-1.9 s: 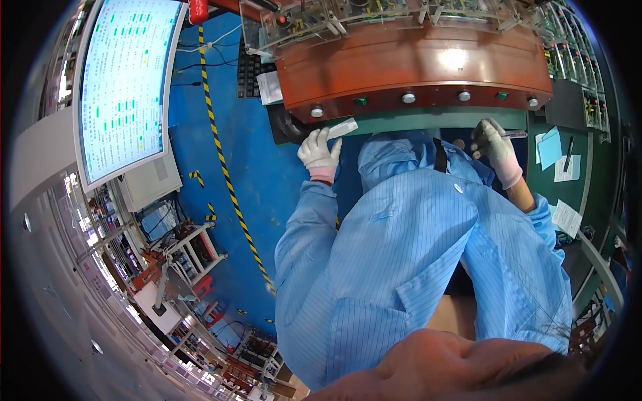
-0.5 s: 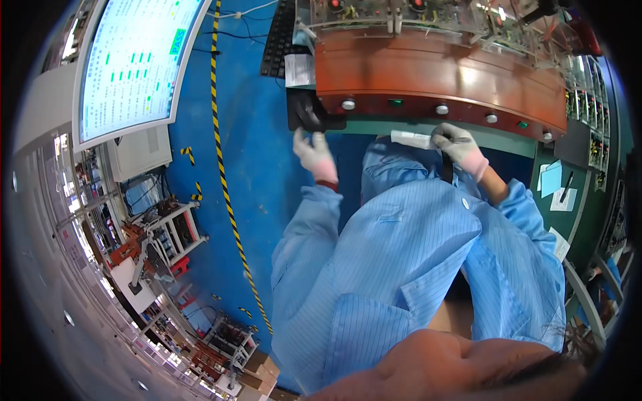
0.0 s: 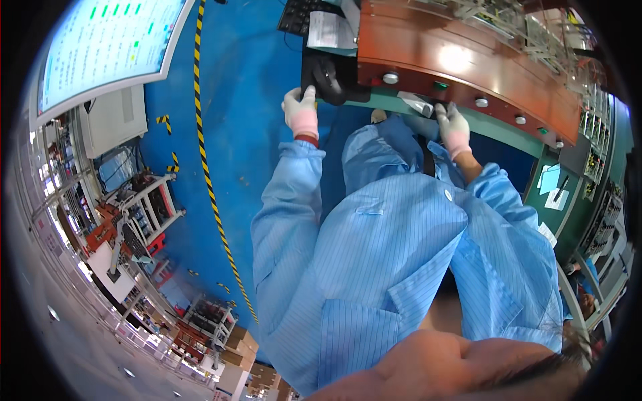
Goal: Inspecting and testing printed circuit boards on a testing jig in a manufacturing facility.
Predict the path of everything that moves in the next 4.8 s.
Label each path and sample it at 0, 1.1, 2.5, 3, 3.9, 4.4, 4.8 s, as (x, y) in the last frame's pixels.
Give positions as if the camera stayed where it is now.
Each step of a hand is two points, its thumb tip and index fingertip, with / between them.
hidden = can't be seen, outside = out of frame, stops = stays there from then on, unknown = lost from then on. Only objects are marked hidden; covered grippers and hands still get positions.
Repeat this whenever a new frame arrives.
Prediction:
white label strip: hidden (325, 68) (514, 111) (560, 143) (568, 138) (560, 135) (559, 135)
blue ballpoint pen: hidden (340, 64) (549, 138) (575, 152) (585, 159) (581, 156) (581, 156)
left hand: (309, 90)/(298, 91) (328, 81)/(315, 82) (480, 126)/(478, 115) (549, 174)/(559, 160) (558, 168)/(566, 146) stops
right hand: (440, 109)/(443, 107) (340, 79)/(347, 69) (527, 130)/(521, 126) (568, 155)/(564, 153) (583, 139)/(575, 135) (574, 136)/(571, 139) (575, 136)/(571, 139)

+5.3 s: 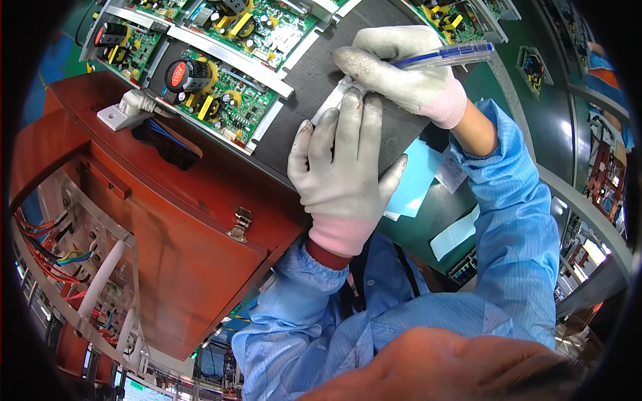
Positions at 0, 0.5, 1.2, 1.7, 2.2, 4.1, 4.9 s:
white label strip: (334, 99) (334, 99) (335, 97) (336, 97) (336, 97) (339, 94) (344, 90)
blue ballpoint pen: (423, 59) (424, 57) (427, 54) (429, 53) (430, 52) (431, 46) (440, 43)
right hand: (342, 63)/(355, 76) (343, 62)/(353, 76) (346, 55)/(355, 70) (346, 57)/(353, 72) (347, 55)/(353, 69) (354, 45)/(359, 59) (363, 35)/(365, 51)

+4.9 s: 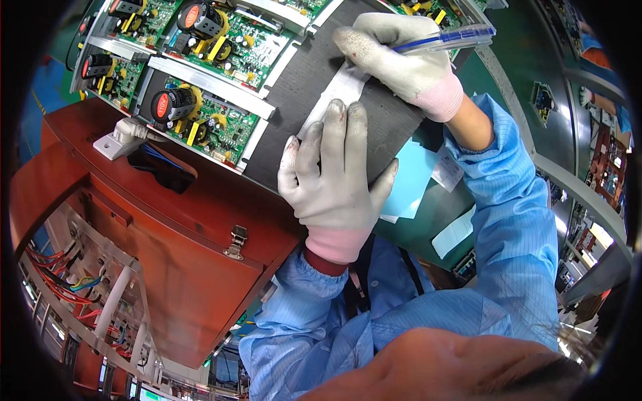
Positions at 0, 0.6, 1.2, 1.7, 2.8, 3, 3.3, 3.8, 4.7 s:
right hand: (341, 44)/(347, 59) (342, 53)/(346, 57) (340, 55)/(347, 62) (341, 53)/(348, 58) (343, 50)/(350, 56) (342, 49)/(350, 56) (348, 43)/(354, 53) (345, 43)/(352, 51) (350, 38)/(349, 40)

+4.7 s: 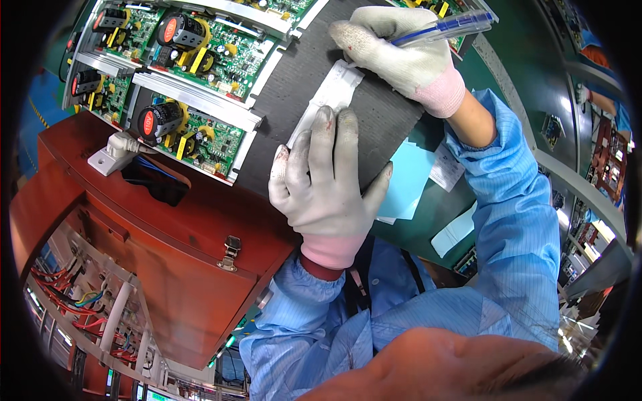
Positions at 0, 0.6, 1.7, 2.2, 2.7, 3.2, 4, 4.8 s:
white label strip: (324, 100) (324, 100) (342, 147) (406, 286) (415, 375) (408, 384) (416, 378) (437, 369)
blue ballpoint pen: (421, 34) (429, 35) (395, 95) (492, 249) (483, 353) (458, 374) (471, 359) (457, 359)
left hand: (383, 165)/(344, 116) (382, 164)/(344, 116) (323, 166)/(310, 155) (363, 288)/(376, 292) (410, 384)/(414, 360) (406, 389)/(413, 368) (413, 383)/(424, 376) (429, 376)/(437, 374)
right hand: (337, 40)/(337, 42) (345, 33)/(347, 43) (395, 136)/(380, 128) (463, 298)/(437, 277) (449, 378)/(435, 359) (431, 394)/(442, 367) (439, 380)/(444, 356) (442, 369)/(447, 357)

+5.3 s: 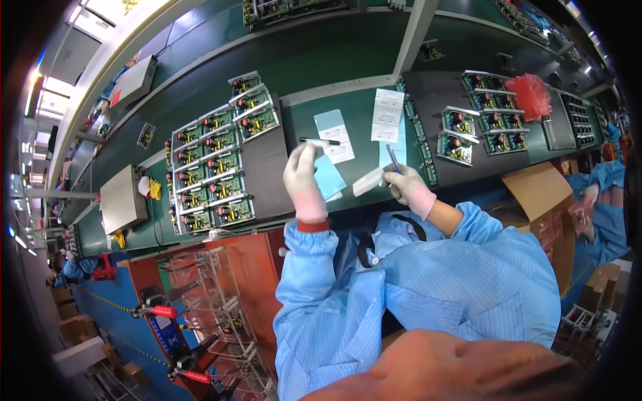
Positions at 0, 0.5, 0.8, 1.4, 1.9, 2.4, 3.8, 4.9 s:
white label strip: (368, 181) (374, 160) (382, 158) (381, 156) (385, 154) (375, 150) (367, 353) (359, 379)
blue ballpoint pen: (394, 163) (395, 145) (403, 145) (401, 144) (404, 143) (387, 139) hidden hidden
small white sticker: (317, 143) (337, 24) (331, 11) (322, 7) hidden hidden hidden hidden
left hand: (307, 150)/(315, 146) (329, 25)/(336, 27) (323, 14)/(330, 16) (314, 10)/(325, 10) (315, 7)/(326, 9) (308, 55)/(320, 55) (371, 355)/(368, 351) (366, 381)/(364, 378)
right hand: (387, 175)/(384, 175) (391, 155)/(389, 156) (399, 154)/(396, 156) (397, 152)/(394, 155) (400, 151)/(396, 153) (385, 147)/(382, 148) (297, 236)/(313, 239) (349, 372)/(346, 373)

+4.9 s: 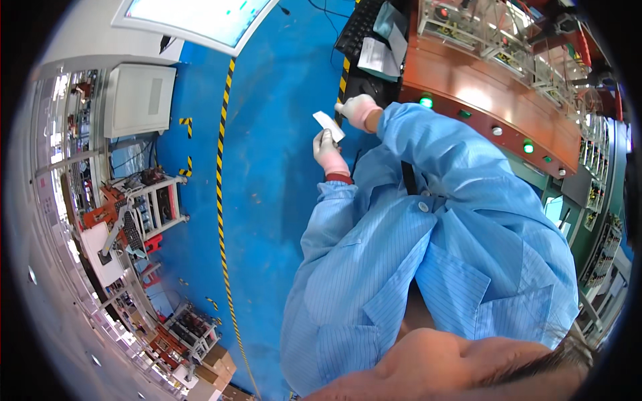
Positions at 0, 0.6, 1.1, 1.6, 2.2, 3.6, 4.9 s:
white label strip: (328, 125) (324, 118) (345, 105) hidden hidden hidden hidden
green circuit board: (552, 85) (552, 85) (552, 85) (552, 85) (552, 85) (552, 85) (550, 288)
left hand: (324, 135)/(326, 132) (322, 119)/(323, 116) (344, 111)/(346, 110) (351, 113)/(345, 119) (520, 149)/(524, 141) (536, 129)/(539, 116) (554, 238)/(552, 229)
right hand: (349, 117)/(345, 111) (352, 109)/(350, 105) (360, 101)/(358, 96) (379, 134)/(371, 125) (573, 154)/(580, 141) unknown

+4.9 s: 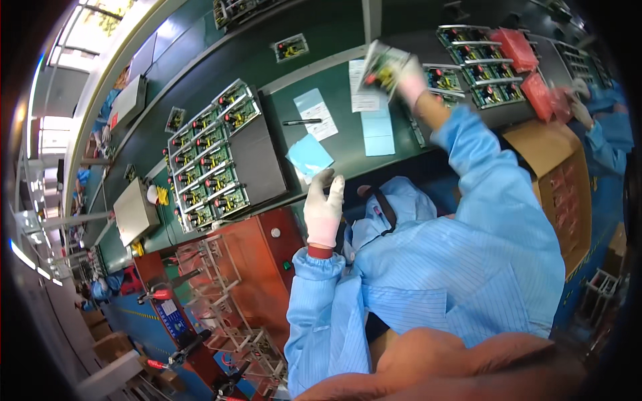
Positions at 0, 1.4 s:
green circuit board: (241, 115) (268, 159)
left hand: (337, 180)/(331, 177) (314, 231)/(302, 230)
right hand: (391, 63)/(388, 65) (275, 134)/(268, 133)

